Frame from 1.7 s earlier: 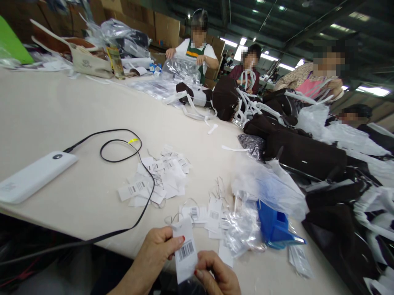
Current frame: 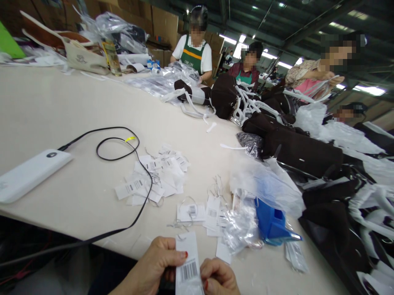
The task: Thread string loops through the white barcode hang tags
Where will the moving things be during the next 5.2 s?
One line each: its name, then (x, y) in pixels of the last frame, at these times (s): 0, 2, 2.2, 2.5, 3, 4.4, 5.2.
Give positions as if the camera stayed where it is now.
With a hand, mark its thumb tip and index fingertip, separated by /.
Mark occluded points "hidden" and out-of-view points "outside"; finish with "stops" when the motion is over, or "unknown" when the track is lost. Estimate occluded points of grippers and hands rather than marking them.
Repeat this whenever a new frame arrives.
white barcode hang tag with string loop and clear sleeve: (188, 265) (190, 268) (189, 269) (190, 269) (195, 274) (192, 273) (186, 276)
left hand: (191, 256)/(190, 266) (187, 242)/(185, 253) (186, 244)/(183, 253) (185, 246)/(183, 254) (193, 252)/(189, 261) (191, 251)/(186, 254) (190, 258)/(177, 266)

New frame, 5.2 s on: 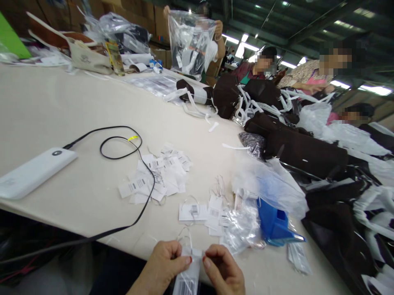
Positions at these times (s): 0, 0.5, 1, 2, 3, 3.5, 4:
white barcode hang tag with string loop and clear sleeve: (188, 275) (183, 282) (183, 282) (192, 280) (185, 267) (192, 271) (190, 270)
left hand: (192, 256)/(179, 265) (183, 267)/(175, 270) (181, 274)/(173, 274) (186, 288)/(174, 280) (193, 257)/(185, 260) unknown
right hand: (204, 261)/(206, 257) (198, 270)/(194, 284) (197, 286)/(193, 280) (193, 239)/(195, 247) (217, 234)/(212, 236) (214, 250)/(211, 257) (208, 256)/(204, 264)

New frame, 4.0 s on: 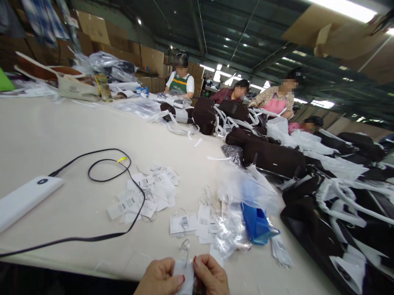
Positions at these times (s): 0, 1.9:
white barcode hang tag with string loop and clear sleeve: (183, 277) (176, 268)
left hand: (185, 274)/(179, 280) (183, 251)/(185, 258)
right hand: (198, 257)/(197, 269) (190, 251)/(188, 261)

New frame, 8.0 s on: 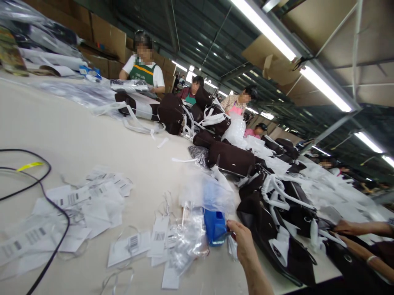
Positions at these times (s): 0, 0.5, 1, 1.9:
right hand: (227, 220)/(227, 227) (228, 243)/(226, 247) outside outside

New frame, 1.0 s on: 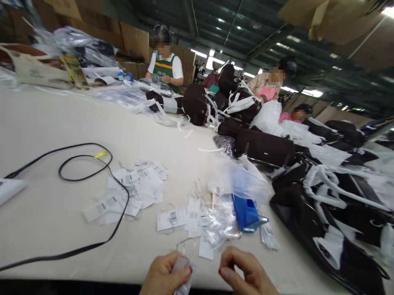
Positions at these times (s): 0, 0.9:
right hand: (223, 268)/(224, 276) (190, 290)/(189, 287)

